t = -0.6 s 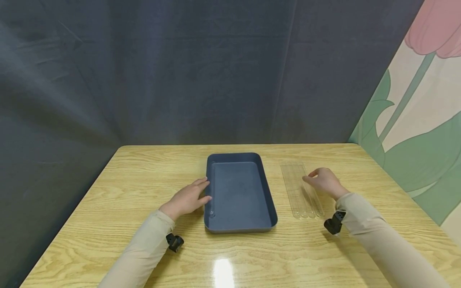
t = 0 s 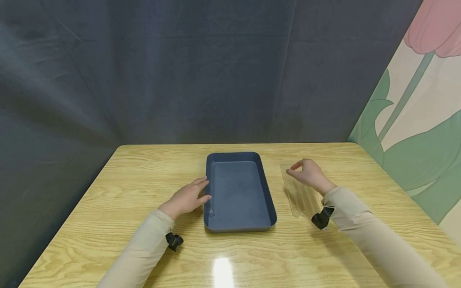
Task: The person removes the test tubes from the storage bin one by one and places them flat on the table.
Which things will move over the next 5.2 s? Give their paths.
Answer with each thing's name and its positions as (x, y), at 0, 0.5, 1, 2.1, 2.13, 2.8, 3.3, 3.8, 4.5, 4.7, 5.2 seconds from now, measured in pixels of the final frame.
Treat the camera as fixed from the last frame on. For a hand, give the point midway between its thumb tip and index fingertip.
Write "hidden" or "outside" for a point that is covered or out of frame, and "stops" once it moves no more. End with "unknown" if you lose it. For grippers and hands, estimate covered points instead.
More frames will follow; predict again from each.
right hand: (295, 171) (280, 171) (265, 173) (236, 172) (235, 172) (226, 175) (220, 181) (218, 184) (219, 188) (220, 188) (223, 188)

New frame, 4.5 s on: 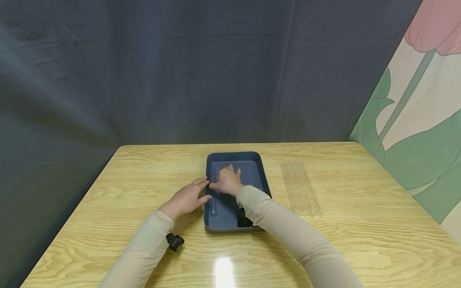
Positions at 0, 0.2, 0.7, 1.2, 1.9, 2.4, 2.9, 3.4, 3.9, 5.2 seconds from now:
clear glass test tube: (213, 189) (215, 189) (218, 189) (221, 187) (222, 186) (223, 184) (226, 182) (228, 181) (231, 180) (241, 178)
right hand: (219, 187) (220, 188) (223, 187) (225, 184) (225, 183) (228, 183) (230, 182) (234, 181) (237, 181) (247, 178)

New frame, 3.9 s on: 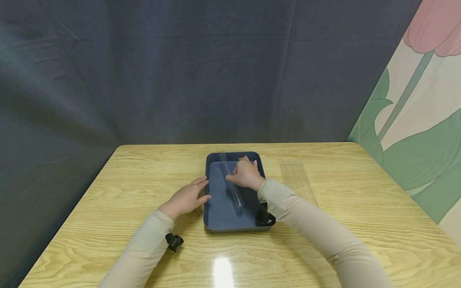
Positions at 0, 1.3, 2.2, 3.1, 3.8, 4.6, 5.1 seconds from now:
clear glass test tube: (231, 180) (241, 178) (251, 177) (263, 178) (274, 178) (285, 179) (291, 179)
right hand: (237, 181) (247, 178) (258, 177) (270, 177) (280, 177) (291, 178) (297, 179)

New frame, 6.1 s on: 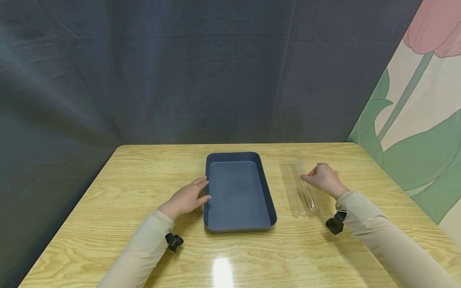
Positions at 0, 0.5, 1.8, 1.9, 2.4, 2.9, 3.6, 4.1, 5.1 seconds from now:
clear glass test tube: (305, 181) (311, 183) (316, 186) stops
right hand: (310, 180) (317, 183) (323, 185) (323, 186) (322, 187) (322, 187) (322, 188) (322, 188) (322, 180)

